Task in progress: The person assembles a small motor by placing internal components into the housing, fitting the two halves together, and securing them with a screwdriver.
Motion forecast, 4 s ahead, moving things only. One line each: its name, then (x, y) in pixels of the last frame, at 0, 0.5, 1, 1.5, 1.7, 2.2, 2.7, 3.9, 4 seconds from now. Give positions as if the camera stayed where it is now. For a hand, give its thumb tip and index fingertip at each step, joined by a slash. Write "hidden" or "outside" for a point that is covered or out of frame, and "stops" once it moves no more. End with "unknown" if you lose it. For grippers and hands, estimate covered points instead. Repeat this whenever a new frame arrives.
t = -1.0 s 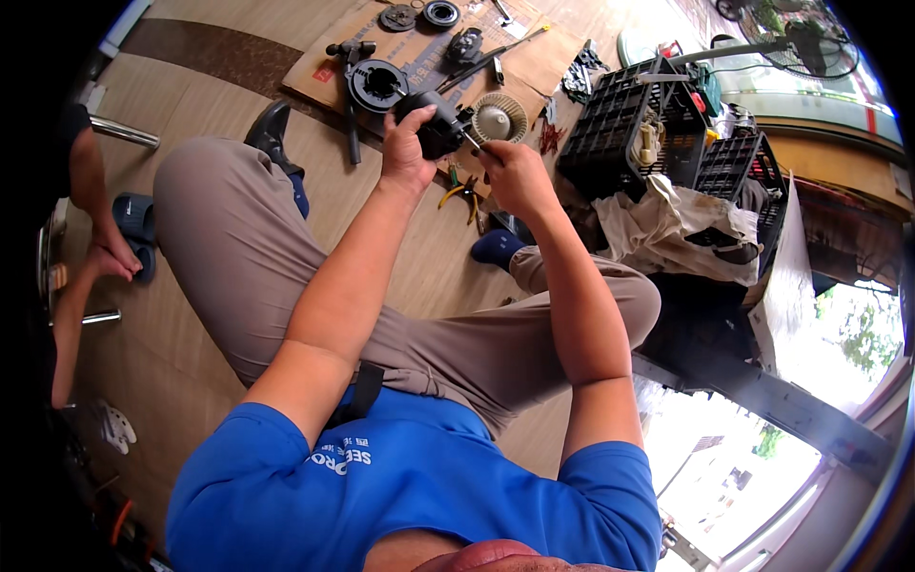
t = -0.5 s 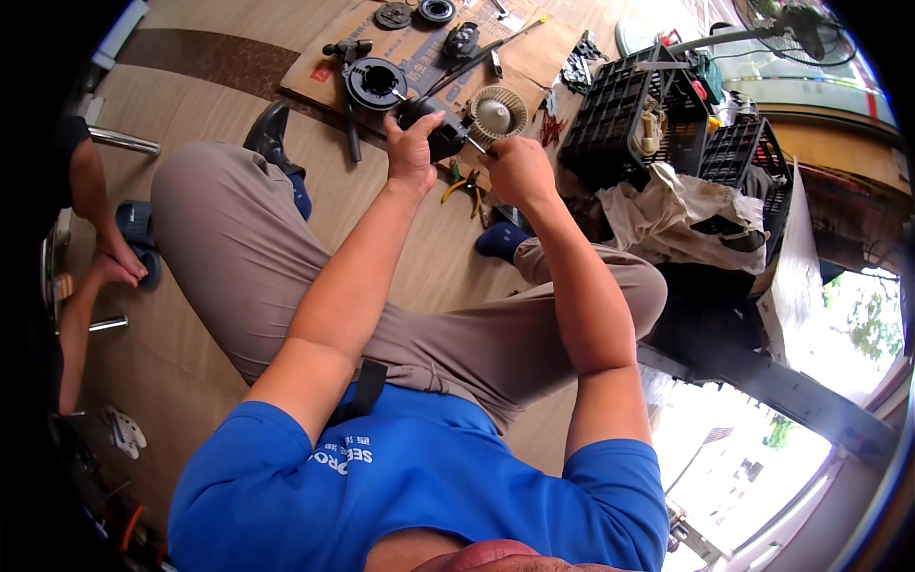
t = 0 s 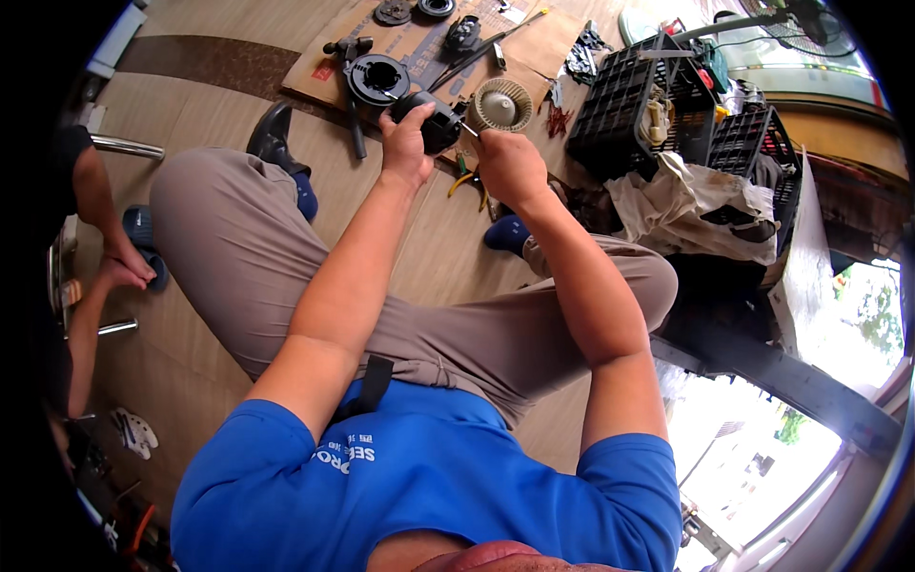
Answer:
small black motor: (427, 123) (430, 132) (410, 119) (402, 113) (404, 114) (405, 113) (398, 115) (391, 109) (392, 108)
red-handled screwdriver: (505, 160) (495, 191) (505, 139) (458, 141) (464, 145) (467, 145) (461, 148) (479, 140) (480, 139)
left hand: (429, 105)/(407, 96) (423, 108)/(418, 105) (382, 106)/(407, 101) (370, 91)/(400, 86) (378, 96)/(406, 88) (380, 95)/(410, 88) (377, 98)/(396, 91) (375, 89)/(368, 87) (376, 89)/(369, 87)
right hand: (480, 147)/(485, 151) (465, 150)/(465, 164) (483, 137)/(486, 142) (476, 172)/(476, 141) (480, 170)/(479, 143) (483, 154)/(470, 152) (475, 176)/(471, 152) (496, 161)/(495, 136) (497, 160)/(496, 134)

